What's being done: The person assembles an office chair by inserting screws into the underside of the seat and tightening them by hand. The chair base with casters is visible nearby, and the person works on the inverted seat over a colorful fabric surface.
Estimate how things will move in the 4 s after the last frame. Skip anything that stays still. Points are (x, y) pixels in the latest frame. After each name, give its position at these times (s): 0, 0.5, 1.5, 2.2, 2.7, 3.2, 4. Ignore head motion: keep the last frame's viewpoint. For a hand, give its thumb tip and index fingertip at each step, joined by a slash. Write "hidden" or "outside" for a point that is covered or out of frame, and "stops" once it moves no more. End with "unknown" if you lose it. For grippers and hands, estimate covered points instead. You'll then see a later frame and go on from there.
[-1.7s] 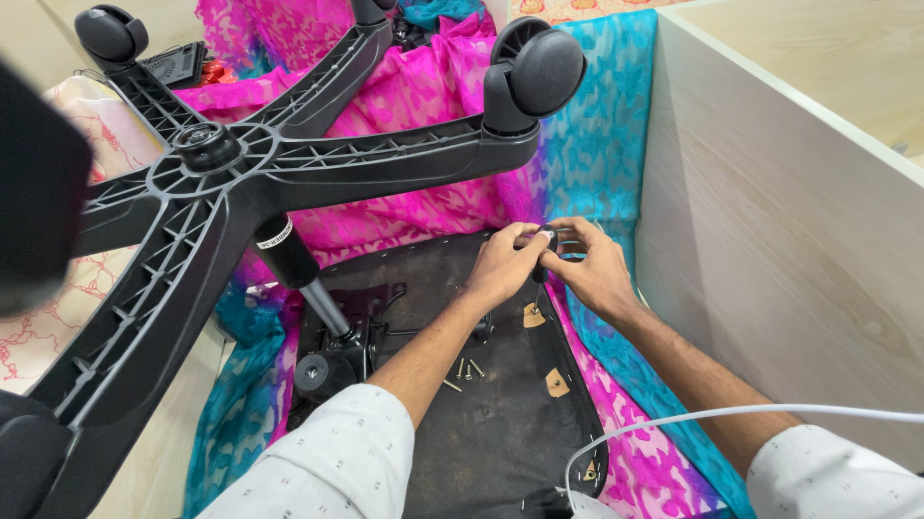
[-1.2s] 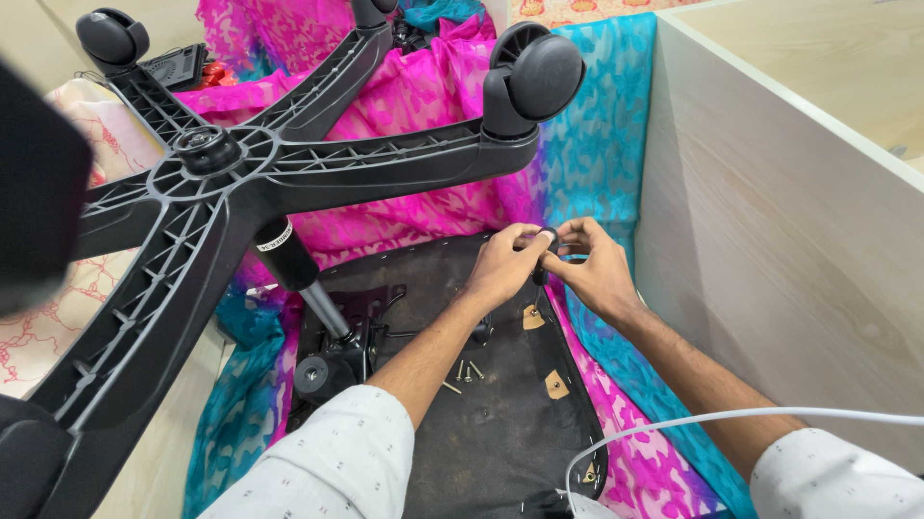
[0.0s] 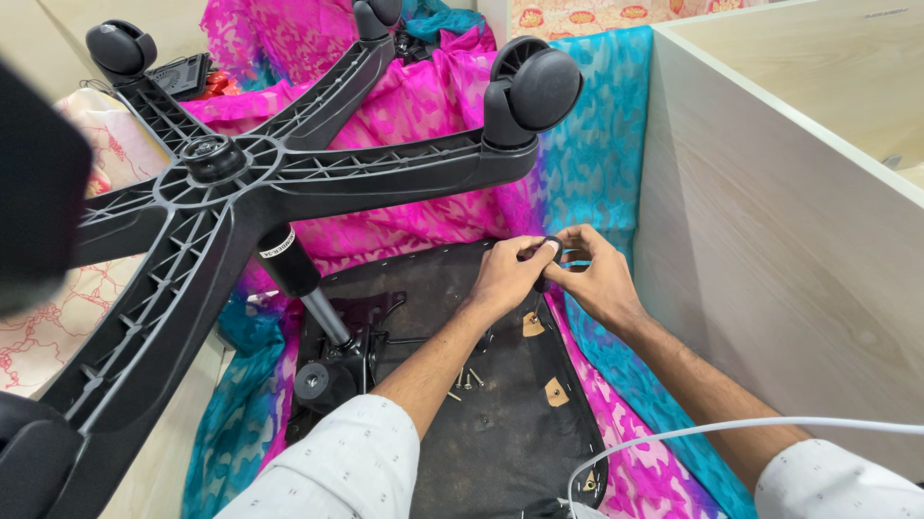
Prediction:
left hand: (554, 245)/(546, 240) (550, 242)/(540, 238) (549, 247)/(527, 251) (541, 242)/(536, 240) (546, 240)/(531, 247) (549, 243)/(534, 252) (542, 239)/(536, 242)

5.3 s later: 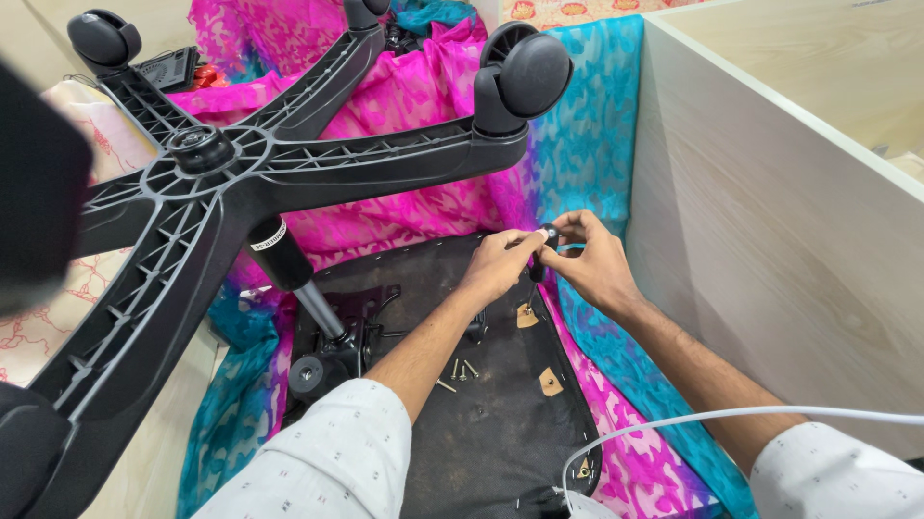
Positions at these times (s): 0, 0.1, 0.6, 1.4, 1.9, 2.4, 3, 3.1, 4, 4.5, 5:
right hand: (542, 249)/(558, 225) (542, 252)/(559, 229) (541, 253)/(555, 227) (538, 255)/(549, 227) (539, 253)/(547, 227) (539, 254)/(549, 230) (542, 248)/(554, 227) (543, 247)/(552, 226) (536, 244)/(544, 219) (537, 243)/(539, 219) (534, 246)/(543, 225)

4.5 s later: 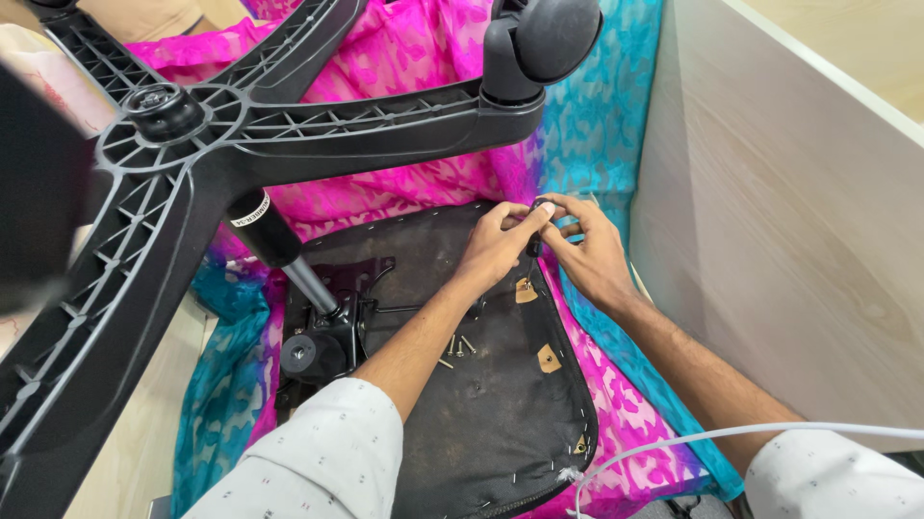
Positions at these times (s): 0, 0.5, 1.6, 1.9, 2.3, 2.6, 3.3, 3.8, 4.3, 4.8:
right hand: (541, 224)/(543, 197) (538, 227)/(547, 204) (538, 235)/(556, 211) (536, 232)/(556, 210) (535, 230)/(545, 199) (532, 229)/(552, 204) (540, 225)/(545, 198) (534, 229)/(544, 204) stops

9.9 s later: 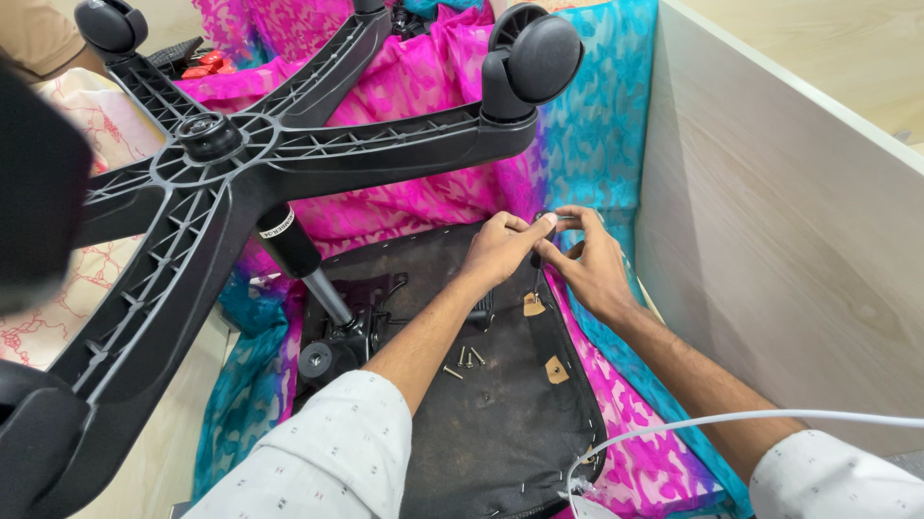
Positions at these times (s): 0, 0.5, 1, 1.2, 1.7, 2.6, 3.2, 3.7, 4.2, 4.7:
left hand: (551, 220)/(527, 232) (542, 215)/(531, 244) (544, 214)/(546, 213) (544, 214)/(534, 214) (544, 214)/(532, 231) (548, 217)/(536, 235) (548, 228)/(538, 236) (546, 213)/(534, 249) (554, 216)/(547, 228) (544, 209)/(539, 246)

